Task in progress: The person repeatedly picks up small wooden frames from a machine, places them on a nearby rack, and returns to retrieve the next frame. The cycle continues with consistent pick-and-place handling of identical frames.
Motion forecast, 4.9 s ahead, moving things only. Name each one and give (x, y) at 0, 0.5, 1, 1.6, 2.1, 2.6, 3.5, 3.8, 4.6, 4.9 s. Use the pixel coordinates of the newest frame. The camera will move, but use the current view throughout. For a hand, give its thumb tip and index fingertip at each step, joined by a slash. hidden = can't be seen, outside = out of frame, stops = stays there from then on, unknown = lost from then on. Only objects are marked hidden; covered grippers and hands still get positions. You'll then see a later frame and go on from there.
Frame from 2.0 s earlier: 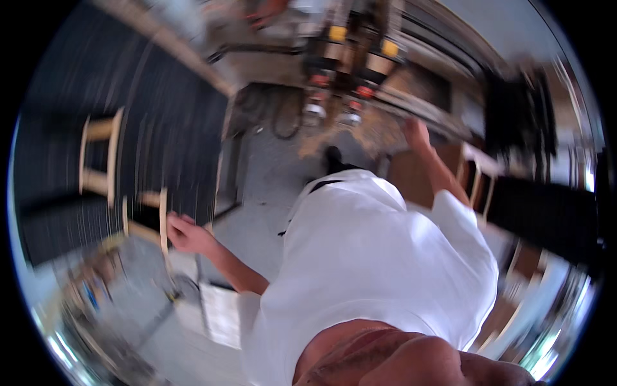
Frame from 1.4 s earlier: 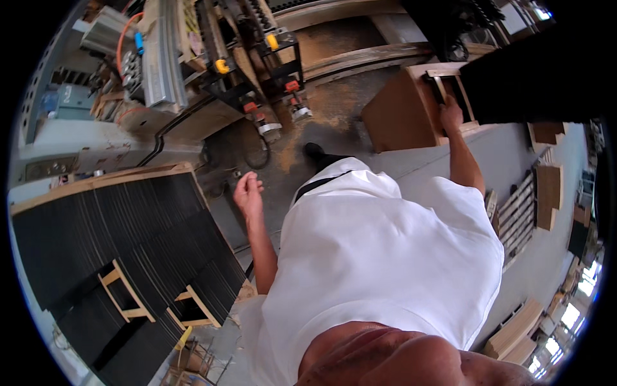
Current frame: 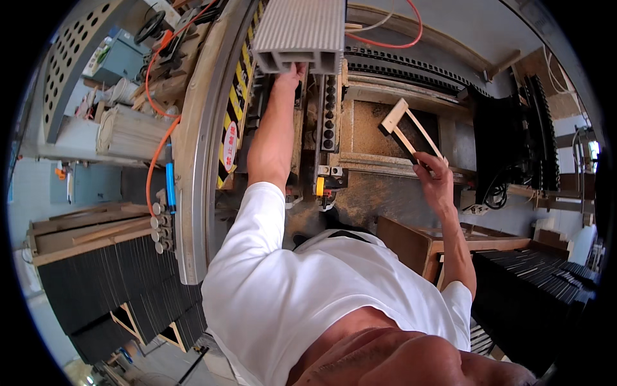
small wooden frame: (299, 60) (288, 176) (268, 229) (259, 247) (261, 253) (245, 272) (164, 337) (165, 312) (170, 337) (170, 337)
small wooden frame: (414, 138) (294, 90) (288, 49) (291, 39) (290, 35) (284, 59) (298, 48) stops
left hand: (289, 55)/(296, 57) (280, 196)/(285, 195) (266, 249)/(272, 247) (260, 260)/(264, 258) (263, 265)/(267, 264) (251, 288)/(254, 285) (166, 352)/(168, 346) (164, 327)/(166, 327) (255, 275)/(257, 269) (271, 247)/(272, 241)
right hand: (417, 165)/(417, 154) (305, 108)/(292, 102) (297, 62)/(296, 63) (297, 52)/(295, 53) (298, 51)/(297, 51) (269, 92)/(261, 84) (321, 252)/(319, 245) (340, 247)/(341, 242) (449, 258)/(460, 256) (444, 265)/(452, 258)

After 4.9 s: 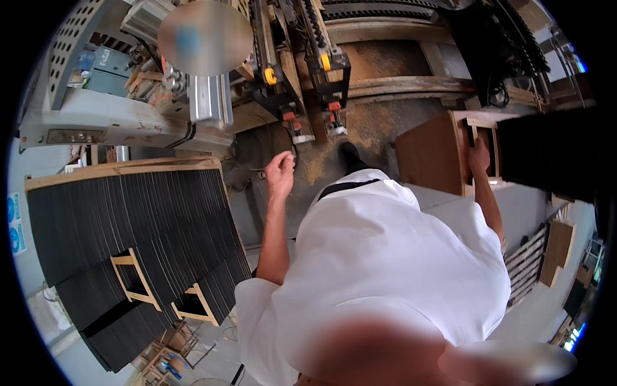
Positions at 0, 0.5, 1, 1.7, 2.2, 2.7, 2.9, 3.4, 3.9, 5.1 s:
small wooden frame: outside outside outside (305, 83) (289, 125) (280, 148) (283, 156) (283, 166) (266, 191) (271, 242)
small wooden frame: (484, 151) (452, 26) outside outside outside outside outside outside outside hidden
left hand: (291, 155)/(291, 152) (282, 12)/(286, 17) (270, 2)/(274, 4) (307, 116)/(310, 114) (297, 155)/(299, 152) (287, 171)/(288, 169) (289, 175)/(290, 173) (292, 184)/(293, 181) (284, 178)/(277, 181) (296, 230)/(285, 226)
right hand: (474, 147)/(479, 139) (454, 67)/(456, 60) (398, 31)/(394, 21) (281, 17)/(268, 16) (280, 1)/(274, 2) outside outside outside outside (338, 132)/(337, 131)

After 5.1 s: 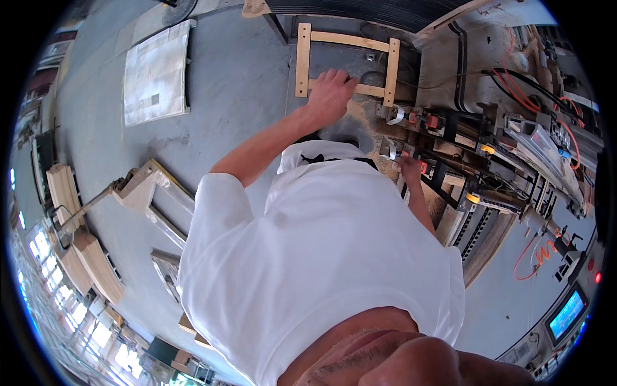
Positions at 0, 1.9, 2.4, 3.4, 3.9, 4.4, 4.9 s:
small wooden frame: (347, 66) outside outside outside stops
small wooden frame: hidden (571, 176) hidden hidden (534, 203) (531, 226) (516, 188)
small wooden frame: hidden hidden hidden (371, 288) (480, 277) (526, 217) (539, 195)
left hand: (343, 94)/(354, 84) outside outside (456, 169)/(458, 167) (528, 187)/(523, 186) (481, 173)/(477, 174) (423, 126)/(417, 128)
right hand: (399, 160)/(400, 159) (367, 158)/(364, 157) (352, 166)/(351, 169) (368, 278)/(371, 282) (453, 275)/(462, 275) (505, 210)/(512, 204) (522, 194)/(523, 191)

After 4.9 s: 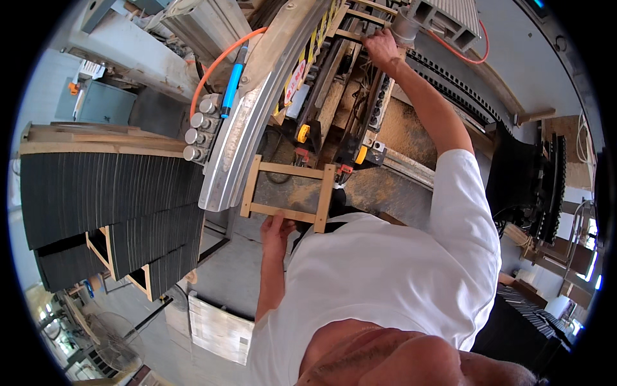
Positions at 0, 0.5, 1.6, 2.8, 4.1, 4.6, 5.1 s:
small wooden frame: (288, 192) (269, 193) (245, 229) (130, 274) (136, 276) stops
small wooden frame: (362, 26) (366, 16) (369, 15) (381, 29) (381, 29) (381, 29) (374, 32)
small wooden frame: hidden hidden hidden hidden (548, 344) (559, 275) (465, 134)
left hand: (279, 212)/(283, 212) (266, 211)/(269, 211) (257, 240)/(260, 238) (131, 274)/(126, 275) (302, 236)/(303, 227) (323, 160)/(325, 155) (361, 29)/(363, 37)
right hand: (372, 46)/(367, 44) (371, 33)/(369, 32) (370, 31)/(368, 28) (325, 221)/(324, 211) (552, 344)/(552, 344) (552, 258)/(561, 251) (441, 157)/(444, 149)

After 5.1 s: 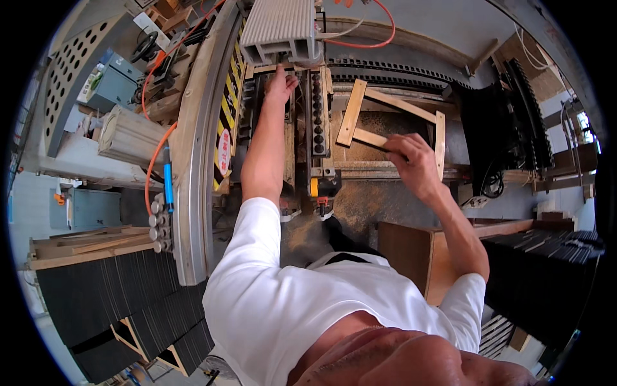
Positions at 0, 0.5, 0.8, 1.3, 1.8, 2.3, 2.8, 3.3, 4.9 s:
small wooden frame: (287, 66) (286, 144) (265, 235) (258, 260) (262, 268) (259, 271) (233, 345) (172, 372) (174, 374)
small wooden frame: (392, 125) (302, 101) (278, 91) (271, 52) (271, 53) (273, 52) (267, 55) (256, 67) (256, 67)
left hand: (280, 66)/(286, 72) (287, 162)/(292, 161) (275, 254)/(280, 251) (270, 273)/(274, 274) (274, 278)/(277, 277) (274, 280)/(277, 280) (253, 347)/(252, 342) (179, 379)/(179, 375) (282, 269)/(284, 266)
right hand: (393, 155)/(391, 147) (303, 122)/(299, 116) (281, 107)/(275, 104) (277, 67)/(269, 65) (275, 63)/(268, 63) (278, 61)/(275, 61) (258, 65)/(258, 56) (274, 274)/(267, 268) unknown

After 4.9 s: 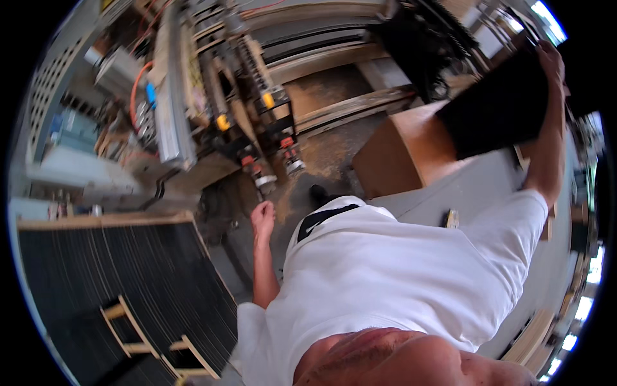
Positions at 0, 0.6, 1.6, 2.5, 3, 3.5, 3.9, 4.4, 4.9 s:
small wooden frame: (210, 34) (210, 34) (237, 86) (229, 170) (242, 194) (241, 204) (217, 253) (206, 380) (183, 362)
small wooden frame: (525, 27) (315, 15) (220, 56) (203, 47) (202, 44) (202, 43) (208, 39) (191, 62) (191, 62)
left hand: (270, 204)/(271, 203) (233, 90)/(239, 93) (244, 119)/(250, 119) (250, 203)/(254, 202) (259, 218)/(262, 217) (261, 223)/(265, 224) (250, 265)/(251, 263) outside (188, 375)/(189, 379)
right hand: (534, 42)/(535, 36) (326, 32)/(324, 25) (229, 70)/(223, 68) (211, 54)/(210, 55) (209, 52)/(208, 53) (211, 51)/(207, 53) (202, 52)/(198, 48) (246, 174)/(238, 175) (281, 187)/(275, 184)

